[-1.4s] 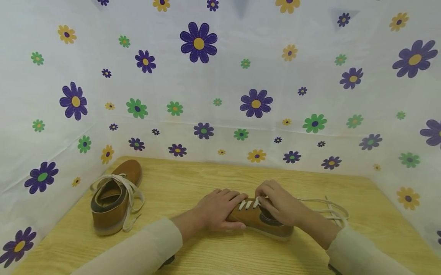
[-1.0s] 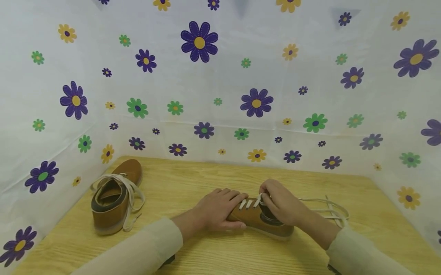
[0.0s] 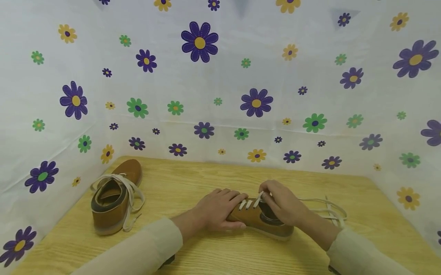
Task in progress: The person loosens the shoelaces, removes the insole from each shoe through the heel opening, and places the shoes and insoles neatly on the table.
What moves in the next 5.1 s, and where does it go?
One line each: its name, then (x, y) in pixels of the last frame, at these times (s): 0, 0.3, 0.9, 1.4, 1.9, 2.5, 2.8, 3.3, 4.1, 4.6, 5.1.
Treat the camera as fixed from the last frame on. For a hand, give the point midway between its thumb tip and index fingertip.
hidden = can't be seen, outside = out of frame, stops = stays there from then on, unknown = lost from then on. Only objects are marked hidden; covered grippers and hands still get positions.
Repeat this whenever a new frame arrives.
cream shoelace: (261, 196) (262, 197) (265, 202) (264, 199) (263, 195) (270, 190) (275, 187) (283, 185) (291, 190) (295, 190) (300, 185)
right hand: (251, 190) (253, 191) (258, 200) (256, 199) (255, 197) (261, 190) (266, 186) (272, 184) (281, 186) (284, 188) (291, 182)

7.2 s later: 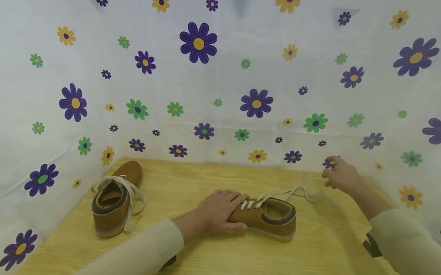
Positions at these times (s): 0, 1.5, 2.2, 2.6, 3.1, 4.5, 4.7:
right hand: (310, 163) (251, 220) (252, 219) (251, 219) (251, 219) (255, 202) (255, 202)

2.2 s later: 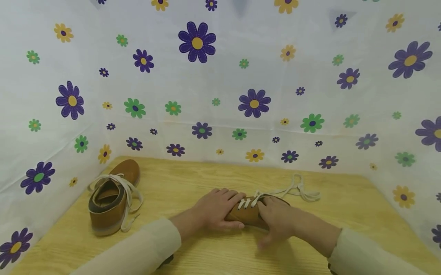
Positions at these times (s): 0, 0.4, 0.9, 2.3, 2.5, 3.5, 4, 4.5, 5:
right hand: (249, 218) (248, 218) (248, 218) (252, 201) (252, 201) (261, 198) (264, 195) (266, 195) (256, 195)

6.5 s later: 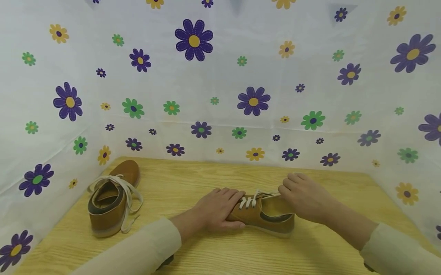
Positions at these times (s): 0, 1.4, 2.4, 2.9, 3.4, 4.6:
tan insole: (277, 205) (287, 202) (323, 174) (356, 174) (375, 200) (373, 198)
right hand: (273, 192) (294, 186) (335, 176) (365, 183) (366, 200) (355, 198)

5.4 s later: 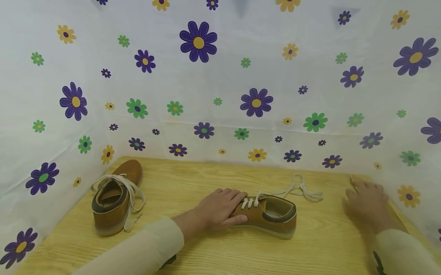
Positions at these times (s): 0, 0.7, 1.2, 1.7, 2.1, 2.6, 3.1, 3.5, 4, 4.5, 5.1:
brown leather shoe: (257, 215) (257, 215) (257, 214) (258, 214) (257, 214) (252, 209) stops
cream shoelace: (297, 188) (297, 188) (293, 190) (300, 198) (304, 201) (298, 209) (291, 218) (284, 226) (259, 240) (232, 226) (249, 226)
right hand: (332, 186) (295, 176) (281, 186) (295, 193) (304, 199) (296, 210) (281, 222) (276, 235) (248, 240) (221, 240) (227, 239)

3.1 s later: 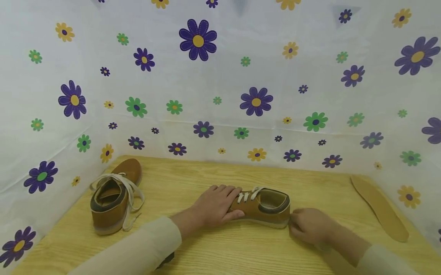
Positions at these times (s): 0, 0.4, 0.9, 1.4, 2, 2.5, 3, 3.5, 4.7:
cream shoelace: (291, 218) (283, 226) (258, 240) (231, 226) (248, 226) stops
left hand: (235, 196) (235, 196) (235, 196) (234, 196) (234, 196) (235, 196) (234, 203) (234, 200) (218, 197)
right hand: (280, 222) (275, 235) (247, 239) (220, 240) (226, 238) (257, 201) (266, 199) (264, 205) (252, 209)

